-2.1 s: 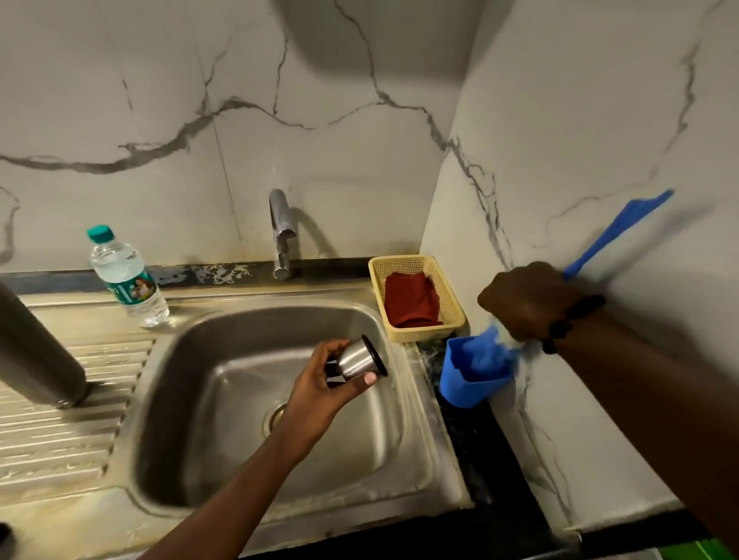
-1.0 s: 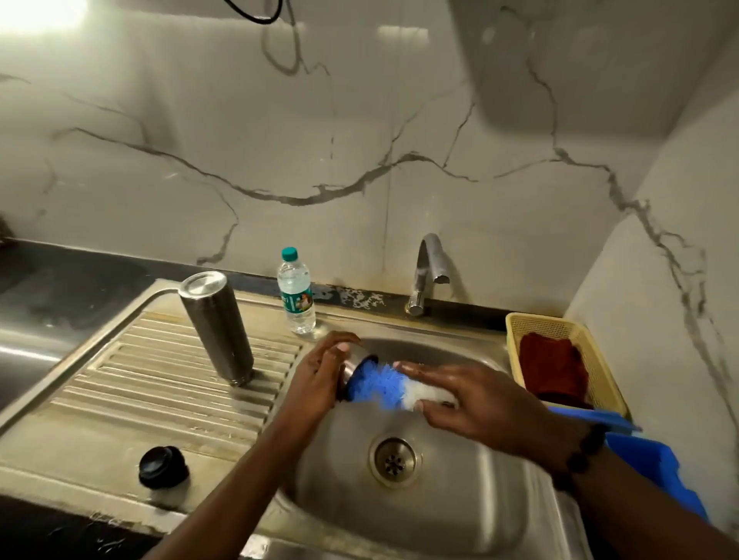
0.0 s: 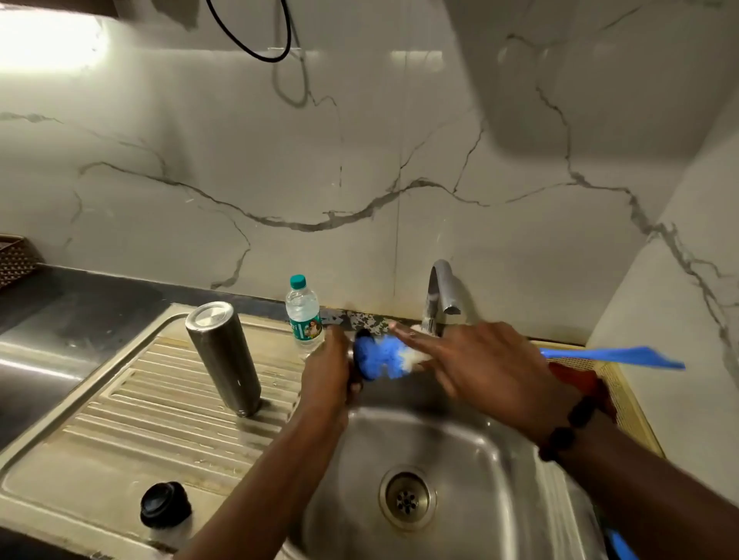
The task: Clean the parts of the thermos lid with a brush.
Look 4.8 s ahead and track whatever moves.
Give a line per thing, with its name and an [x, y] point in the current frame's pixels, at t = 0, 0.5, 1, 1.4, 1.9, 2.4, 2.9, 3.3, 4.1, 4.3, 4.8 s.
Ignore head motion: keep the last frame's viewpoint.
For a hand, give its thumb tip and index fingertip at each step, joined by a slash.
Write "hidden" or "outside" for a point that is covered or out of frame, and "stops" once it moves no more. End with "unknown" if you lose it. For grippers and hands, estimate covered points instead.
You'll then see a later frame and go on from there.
steel thermos lid cup with black rim: [352, 356] [321, 319] [337, 320] [330, 341] [321, 338] [334, 331] [352, 342] [345, 334] [340, 344] [337, 356] [383, 372]
blue and white bottle brush: [417, 356] [391, 372] [426, 378] [417, 376] [399, 376] [408, 373] [417, 372] [419, 368] [414, 380] [405, 385] [422, 358]
left hand: [336, 326]/[361, 348] [310, 314]/[330, 309] [311, 308]/[339, 307] [336, 319]/[328, 316] [340, 323]/[338, 319] [337, 317]/[341, 310] [342, 344]/[346, 324] [341, 344]/[347, 331] [329, 348]/[343, 341] [322, 350]/[336, 347] [357, 361]/[379, 349]
right hand: [416, 354]/[388, 308] [382, 372]/[379, 334] [422, 382]/[428, 335] [408, 377]/[407, 341] [395, 378]/[398, 339] [402, 379]/[408, 342] [404, 381]/[410, 340] [409, 374]/[415, 330] [411, 386]/[417, 345] [402, 391]/[407, 346] [398, 360]/[400, 351]

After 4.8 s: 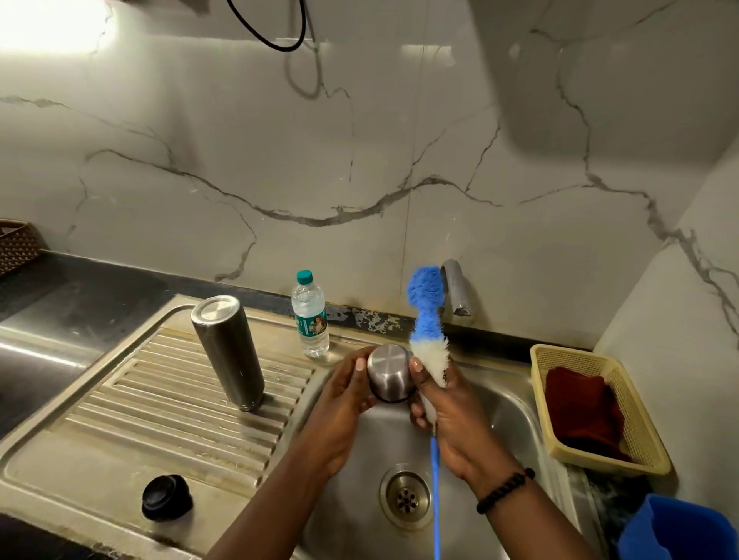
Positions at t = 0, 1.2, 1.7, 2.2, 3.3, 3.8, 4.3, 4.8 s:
steel thermos lid cup with black rim: [390, 373] [355, 349] [334, 325] [350, 350] [334, 331] [344, 340] [355, 340] [324, 317]
blue and white bottle brush: [431, 360] [441, 374] [425, 398] [413, 361] [427, 376] [427, 374] [437, 361] [431, 392]
left hand: [364, 361]/[387, 350] [377, 369]/[357, 330] [344, 336]/[324, 310] [372, 376]/[343, 322] [349, 345]/[329, 300] [363, 355]/[348, 314] [369, 364]/[350, 313] [337, 337]/[312, 298]
right hand: [407, 362]/[408, 352] [421, 380]/[422, 363] [406, 406]/[407, 387] [417, 367]/[416, 319] [422, 381]/[425, 338] [421, 376]/[423, 336] [431, 367]/[433, 322] [422, 399]/[425, 350]

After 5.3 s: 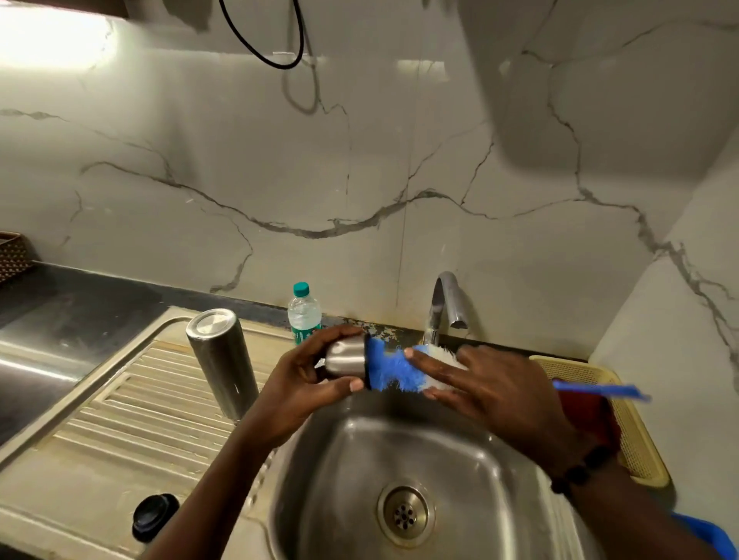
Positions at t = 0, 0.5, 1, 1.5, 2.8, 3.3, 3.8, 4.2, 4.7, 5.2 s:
steel thermos lid cup with black rim: [348, 359] [342, 317] [336, 352] [336, 372] [501, 470] [460, 428] [402, 393] [402, 387] [426, 379] [433, 375]
blue and white bottle brush: [433, 367] [421, 369] [471, 347] [410, 388] outside [714, 530] stops
left hand: [364, 385]/[359, 330] [362, 331]/[346, 297] [338, 333]/[323, 327] [325, 352]/[354, 351] [522, 507]/[507, 449] [473, 432]/[462, 425] [413, 397]/[410, 399] [414, 386]/[411, 392] [435, 380]/[431, 389] [440, 377]/[437, 382]
right hand: [429, 390]/[411, 344] [421, 359]/[401, 336] [463, 354]/[475, 313] [405, 402]/[411, 352] outside [521, 440]/[520, 408] [438, 365]/[434, 323] [430, 342]/[428, 339] [433, 336]/[426, 338] [444, 334]/[439, 335]

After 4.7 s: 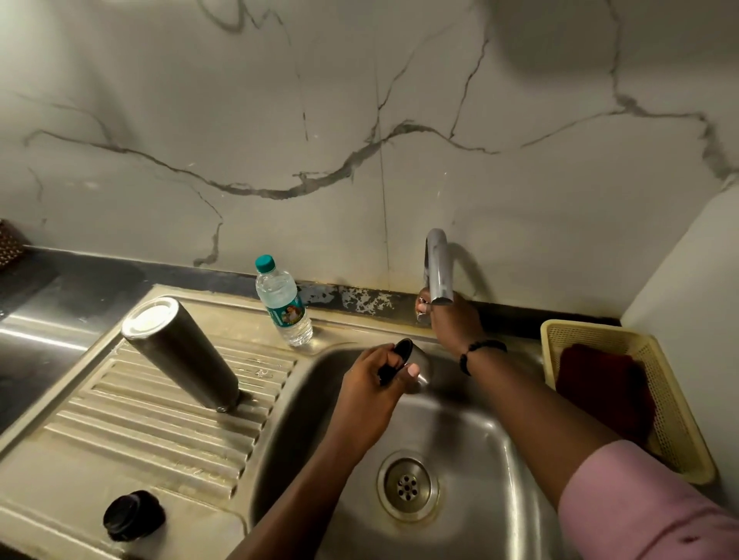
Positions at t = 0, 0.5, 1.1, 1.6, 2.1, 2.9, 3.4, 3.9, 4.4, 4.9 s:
steel thermos lid cup with black rim: [406, 365] [416, 359] [418, 352] [419, 343] [423, 351] [414, 353] [426, 359] [419, 350] [446, 345] [432, 364]
left hand: [417, 366]/[413, 376] [425, 361]/[422, 366] [408, 336]/[424, 344] [411, 344]/[427, 343] [414, 348]/[440, 358] [395, 347]/[415, 351] [407, 340]/[428, 350] [402, 334]/[418, 343] [430, 338]/[443, 353] [420, 338]/[438, 351]
right hand: [426, 305]/[420, 306] [438, 304]/[431, 305] [422, 369]/[415, 327] [423, 364]/[416, 330] [426, 339]/[416, 336] [429, 363]/[419, 333] [417, 378]/[409, 331] [438, 359]/[443, 327] [443, 347]/[429, 339] [426, 381]/[432, 337]

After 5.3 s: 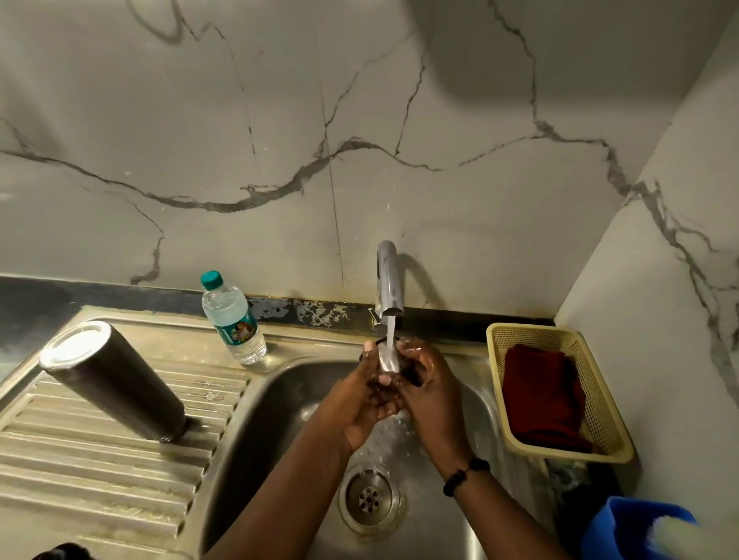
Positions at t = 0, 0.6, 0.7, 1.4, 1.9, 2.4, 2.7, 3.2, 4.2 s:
steel thermos lid cup with black rim: [390, 359] [382, 362] [377, 351] [369, 358] [374, 362] [372, 366] [387, 366] [377, 360] [394, 369]
left hand: [375, 345]/[400, 366] [397, 379]/[390, 341] [395, 373]/[385, 331] [381, 363]/[382, 333] [393, 373]/[387, 337] [363, 358]/[375, 349] [379, 362]/[392, 347] [400, 365]/[389, 342] [405, 367]/[404, 355]
right hand: [386, 373]/[394, 348] [389, 359]/[375, 353] [391, 351]/[376, 348] [411, 375]/[374, 354] [402, 370]/[381, 376] [401, 349]/[387, 343] [380, 366]/[372, 372] [407, 350]/[397, 343] [400, 356]/[379, 356]

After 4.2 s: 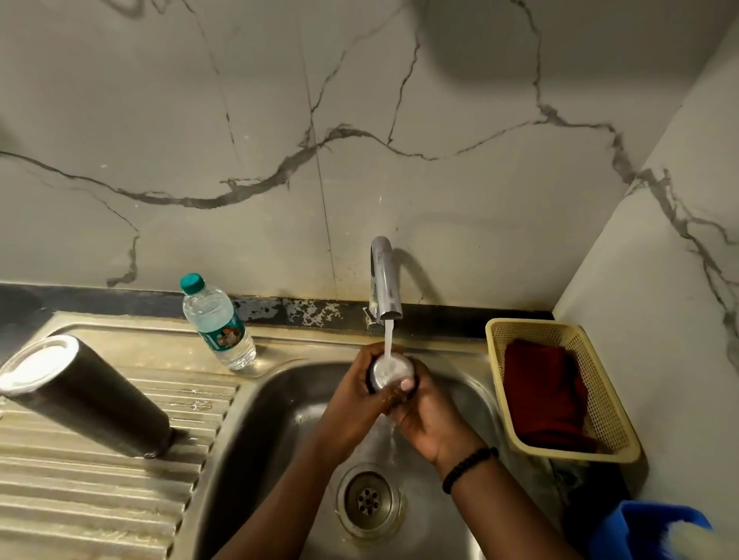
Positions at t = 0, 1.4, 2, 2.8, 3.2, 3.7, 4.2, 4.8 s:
steel thermos lid cup with black rim: [391, 373] [380, 383] [375, 378] [369, 396] [378, 391] [359, 385] [350, 381] [333, 505]
left hand: [404, 372]/[402, 358] [399, 407]/[389, 358] [398, 405]/[380, 357] [381, 415]/[370, 360] [388, 412]/[371, 360] [376, 411]/[354, 368] [370, 419]/[345, 355] [292, 538]/[299, 509]
right hand: [397, 358]/[375, 358] [378, 379]/[367, 372] [382, 372]/[371, 375] [391, 334]/[382, 327] [375, 304]/[375, 305] [351, 390]/[349, 360] [323, 380]/[333, 356] [317, 522]/[332, 497]

